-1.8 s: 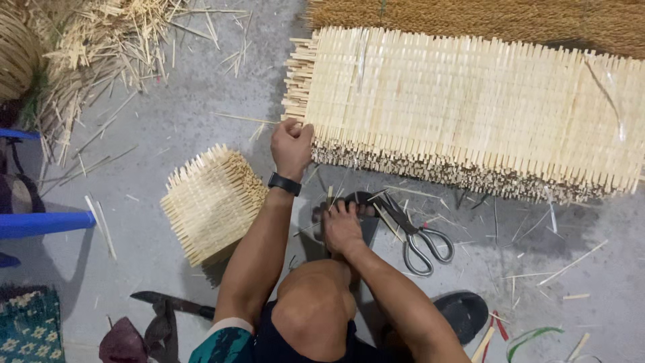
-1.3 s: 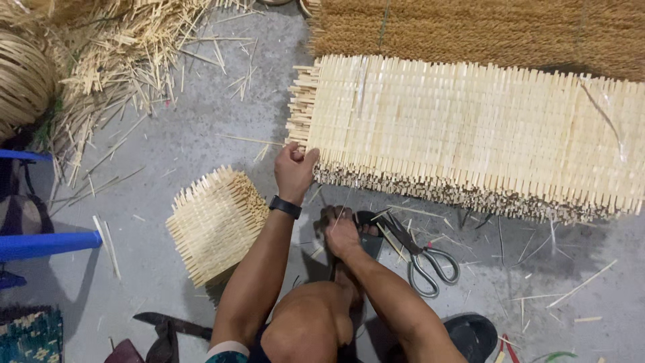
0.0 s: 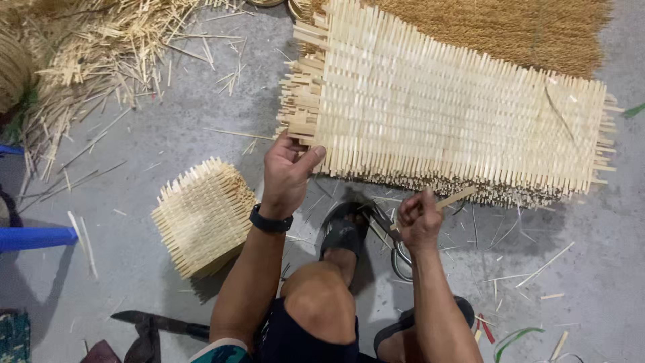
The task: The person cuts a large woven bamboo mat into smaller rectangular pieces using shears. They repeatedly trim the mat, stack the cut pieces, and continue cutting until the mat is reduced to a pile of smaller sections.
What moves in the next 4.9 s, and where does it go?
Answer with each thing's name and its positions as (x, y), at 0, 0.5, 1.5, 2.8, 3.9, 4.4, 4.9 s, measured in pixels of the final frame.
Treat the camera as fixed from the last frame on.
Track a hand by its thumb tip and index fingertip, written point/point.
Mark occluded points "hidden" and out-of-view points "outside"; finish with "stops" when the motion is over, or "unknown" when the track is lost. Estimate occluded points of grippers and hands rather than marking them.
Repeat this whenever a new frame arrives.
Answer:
large metal shears: (393, 242) (393, 242) (393, 242) (393, 242) (395, 244) (389, 210) (382, 207)
thin flat bamboo measuring strip: (448, 200) (427, 173) (441, 129) (325, 158) (339, 143) (339, 148) (338, 152)
woven bamboo mat: (459, 109) (437, 115) (354, 99) (424, 119) (446, 121) (444, 125) (447, 127)
left hand: (320, 147)/(317, 126) (311, 158)/(297, 144) (377, 160)/(348, 115) (319, 154)/(322, 154) (321, 139)/(320, 136) (323, 143)/(322, 142) (320, 147)/(317, 147)
right hand: (430, 189)/(415, 208) (393, 182)/(401, 194) (394, 137)/(389, 142) (345, 164)/(349, 159) (384, 250)/(382, 260) (376, 209)/(365, 226) (366, 216)/(362, 222)

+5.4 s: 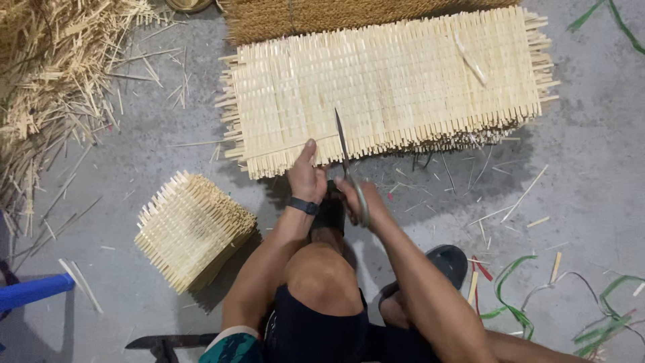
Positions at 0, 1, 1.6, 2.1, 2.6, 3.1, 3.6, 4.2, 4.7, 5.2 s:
large metal shears: (349, 169) (345, 155) (347, 139) (348, 150) (352, 126) (351, 115) (350, 107) (358, 131) (336, 152) (376, 152)
thin flat bamboo measuring strip: (292, 147) (295, 152) (292, 151) (295, 152) (301, 153) (300, 155) (299, 157) (278, 166) (303, 130) (347, 121)
woven bamboo mat: (388, 93) (393, 92) (388, 96) (393, 96) (403, 94) (408, 93) (406, 97) (430, 88) stops
small woven bamboo piece with frayed end: hidden hidden hidden hidden hidden hidden hidden (276, 121) (160, 183) (194, 232)
left hand: (310, 143)/(315, 142) (313, 148)/(316, 147) (311, 146)/(316, 142) (314, 148)/(318, 145) (318, 149)/(320, 144) (318, 151)/(318, 146) (316, 154)/(318, 148) (304, 170)/(307, 164) (173, 239)/(164, 227) (189, 271)/(183, 263)
right hand: (338, 180)/(344, 201) (343, 174)/(346, 176) (348, 156)/(350, 177) (344, 168)/(347, 173) (345, 158)/(352, 166) (351, 163)/(354, 159) (345, 125)/(347, 144) (334, 167)/(351, 145) (331, 175)/(339, 167) (362, 175)/(372, 165)

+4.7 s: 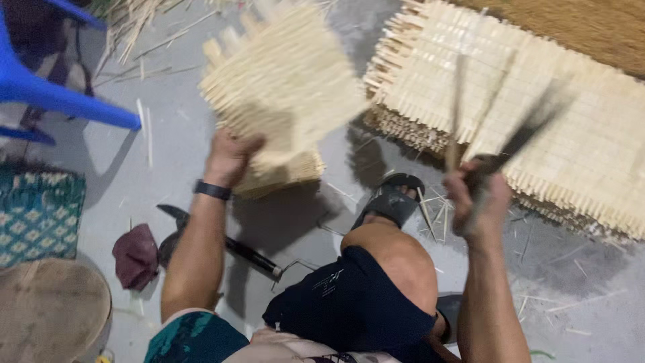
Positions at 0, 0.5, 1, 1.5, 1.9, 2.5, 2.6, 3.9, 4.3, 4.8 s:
large metal shears: (504, 156) (545, 179) (631, 211) outside outside outside outside (525, 163) (432, 274) (445, 233)
thin flat bamboo measuring strip: (457, 113) (505, 130) (557, 157) (536, 170) outside outside (547, 162) (445, 160) (430, 151) (428, 151)
woven bamboo mat: (569, 141) (569, 141) (569, 141) (601, 157) (638, 158) (545, 146) (507, 154) (490, 157) stops
small woven bamboo piece with frayed end: (282, 83) (266, 143) (285, 148) (269, 153) stops
left hand: (262, 140)/(259, 124) (244, 174)/(241, 164) (269, 144)/(241, 120) (477, 165)/(458, 156) (570, 161)/(563, 136) (422, 141)/(421, 130) (404, 150)/(407, 135) (404, 141)/(400, 136) (405, 139)/(401, 128) (403, 140)/(403, 131)
right hand: (453, 172)/(466, 168) (482, 189)/(497, 186) (549, 207)/(571, 206) (596, 220)/(611, 198) outside outside (606, 216)/(635, 209) (498, 182)/(521, 186) (423, 287)/(421, 291) (434, 234)/(424, 253)

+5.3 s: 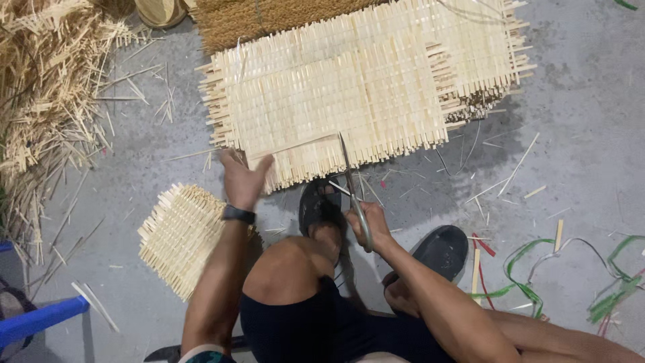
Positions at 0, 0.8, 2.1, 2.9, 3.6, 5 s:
large metal shears: (352, 194) (356, 175) (361, 179) (361, 164) (367, 161) (360, 130)
thin flat bamboo measuring strip: (294, 146) (302, 149) (302, 157) stops
woven bamboo mat: (341, 111) (362, 111) (336, 108) (323, 109) (316, 108) (316, 106)
left hand: (270, 159)/(239, 148) (317, 159)/(326, 141) (315, 158)/(322, 154) (316, 157)/(321, 158) (309, 161)/(317, 158) (308, 164)/(315, 157)
right hand: (347, 212)/(355, 223) (346, 186)/(355, 209) (349, 193)/(352, 209) (349, 174)/(355, 191) (362, 171)/(363, 195) (348, 148)/(356, 152)

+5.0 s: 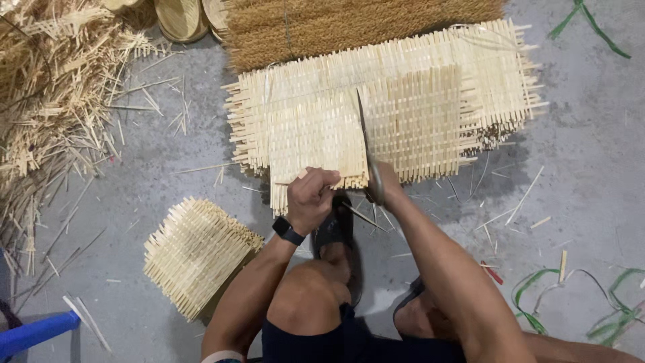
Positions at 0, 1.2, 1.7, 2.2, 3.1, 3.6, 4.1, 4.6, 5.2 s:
large metal shears: (369, 151) (367, 137) (385, 164) (457, 211) stops
thin flat bamboo measuring strip: (317, 179) (320, 172) (299, 188) (321, 218) (367, 155) (303, 231) (256, 286) (252, 297) (339, 225)
woven bamboo mat: (368, 136) (442, 134) (470, 174) (470, 174) (437, 167) (300, 168) (170, 259) (167, 258) hidden
small square woven bamboo piece: hidden hidden (304, 144) (370, 173) (409, 166) (312, 167) (189, 249) (186, 250) (203, 248)
left hand: (325, 184)/(334, 178) (324, 172)/(332, 165) (306, 183)/(313, 176) (355, 232)/(364, 227) (373, 157)/(369, 140) (276, 202)/(269, 209) (211, 278)/(216, 282) (212, 284)/(220, 290) (277, 223)/(296, 218)
right hand: (358, 168)/(364, 172) (363, 147)/(354, 166) (376, 186)/(382, 179) (447, 197)/(447, 218) (421, 181)/(419, 174) (453, 170)/(443, 176) (419, 177)/(412, 185) (420, 181)/(415, 188) (347, 230)/(343, 209)

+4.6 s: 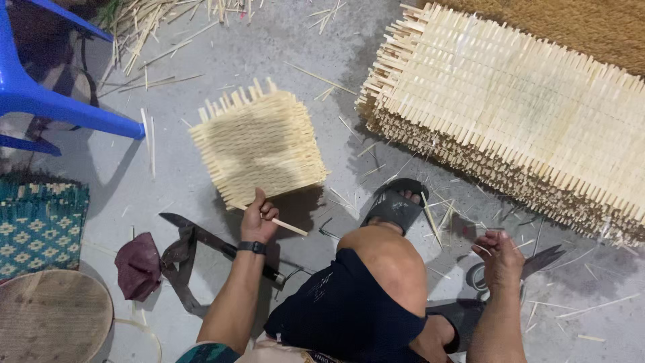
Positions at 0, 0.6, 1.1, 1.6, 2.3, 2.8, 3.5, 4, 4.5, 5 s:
thin flat bamboo measuring strip: (280, 223) (403, 220) (560, 216) (552, 229) (538, 233) (539, 239) (584, 274) outside outside (626, 225)
small square woven bamboo piece: (254, 146) (277, 158) stops
long woven bamboo mat: (514, 106) (514, 106) (514, 106) (514, 106) (514, 106) (514, 106) (564, 133) outside (595, 130) (586, 135)
bunch of long woven bamboo mats: hidden (560, 182) (568, 144) outside outside (574, 140) (510, 186) stops
left hand: (256, 189)/(259, 198) (361, 182)/(376, 188) (473, 144)/(496, 127) (589, 25)/(579, 35) (599, 10)/(557, 22) (464, 170)/(481, 139) (412, 112)/(398, 101) (494, 153)/(500, 137) (403, 112)/(384, 107) (396, 107)/(362, 91)
right hand: (503, 233)/(491, 235) (416, 232)/(424, 211) (537, 226)/(529, 229) (532, 233)/(520, 234) (518, 235)/(506, 235) (518, 239)/(504, 240) (572, 262)/(557, 267) outside/(640, 248) (617, 197)/(635, 210) (582, 190)/(603, 211)

